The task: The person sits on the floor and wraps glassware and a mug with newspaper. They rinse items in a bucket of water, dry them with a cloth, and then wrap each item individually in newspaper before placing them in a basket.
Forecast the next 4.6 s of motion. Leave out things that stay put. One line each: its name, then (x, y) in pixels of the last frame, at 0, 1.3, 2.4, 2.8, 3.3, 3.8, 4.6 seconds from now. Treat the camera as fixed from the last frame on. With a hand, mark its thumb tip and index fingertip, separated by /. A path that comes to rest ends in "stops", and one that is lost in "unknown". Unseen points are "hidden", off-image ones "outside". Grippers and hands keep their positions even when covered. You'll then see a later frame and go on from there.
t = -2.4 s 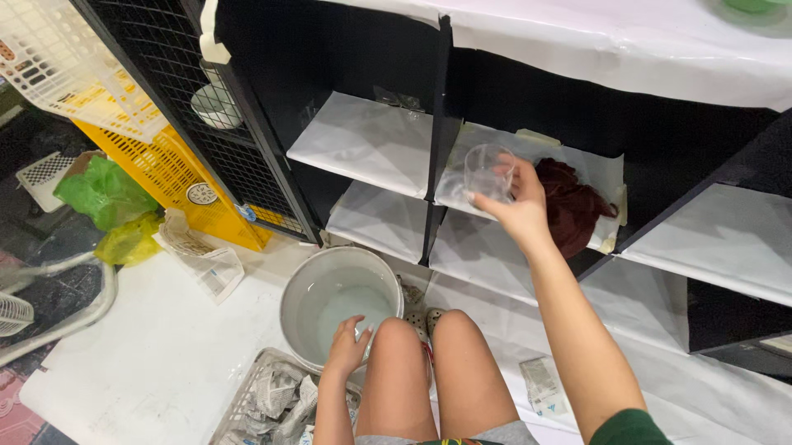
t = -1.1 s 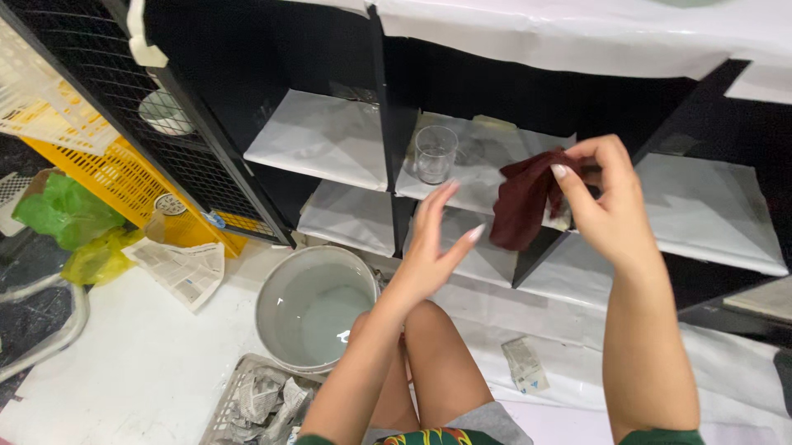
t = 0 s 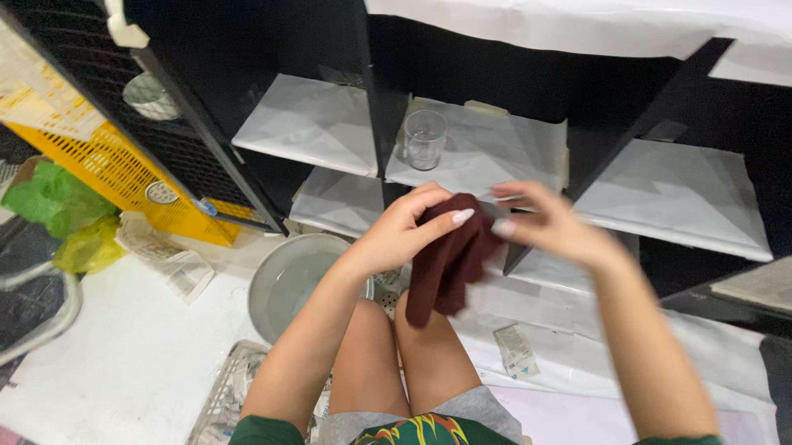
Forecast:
maroon cloth: (452, 256) (328, 272) (316, 289) (316, 290) (317, 292) (317, 294) hidden
left hand: (461, 220)/(461, 215) (339, 281)/(339, 285) (333, 294)/(330, 291) (321, 289)/(313, 285) (327, 295)/(324, 286) (294, 293)/(312, 288) (327, 299)/(309, 293)
right hand: (506, 229)/(500, 192) (314, 258)/(322, 261) (291, 278)/(303, 285) (325, 258)/(322, 269) (332, 271)/(331, 285) (320, 237)/(315, 258) (320, 263)/(320, 267)

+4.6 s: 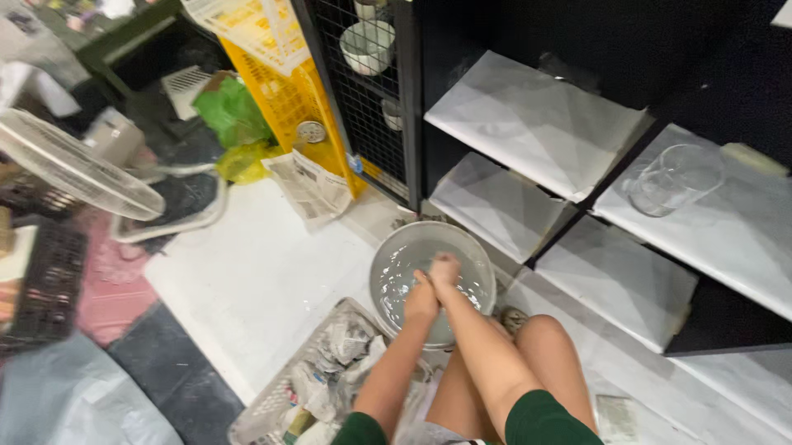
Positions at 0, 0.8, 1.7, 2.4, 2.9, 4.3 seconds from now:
maroon cloth: hidden (429, 295) (608, 342) (694, 412) (606, 358) (608, 385)
left hand: (435, 294)/(418, 280) (447, 300)/(422, 282) (589, 295)/(604, 285) (569, 347)/(563, 303) (549, 305)/(551, 286) (508, 341)/(504, 326)
right hand: (437, 254)/(435, 257) (433, 275)/(438, 273) (683, 413)/(680, 382) outside (750, 362)/(759, 340) (732, 442)/(741, 420)

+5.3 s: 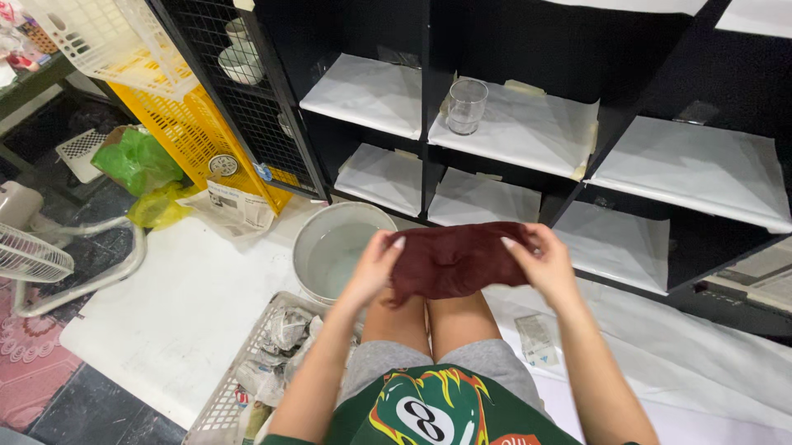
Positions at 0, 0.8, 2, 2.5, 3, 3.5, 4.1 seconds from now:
maroon cloth: (455, 258) (444, 255) (462, 280) (464, 275) (504, 254) (533, 140) (536, 134)
left hand: (401, 239)/(403, 237) (417, 258)/(418, 248) (432, 276)/(422, 255) (441, 274)/(428, 239) (472, 281)/(457, 266) (533, 176)/(510, 169) (524, 215)/(516, 176)
right hand: (507, 241)/(512, 228) (490, 270)/(482, 257) (495, 291)/(514, 272) (497, 296)/(500, 270) (534, 236)/(538, 218) (555, 92)/(558, 83) (524, 161)/(528, 143)

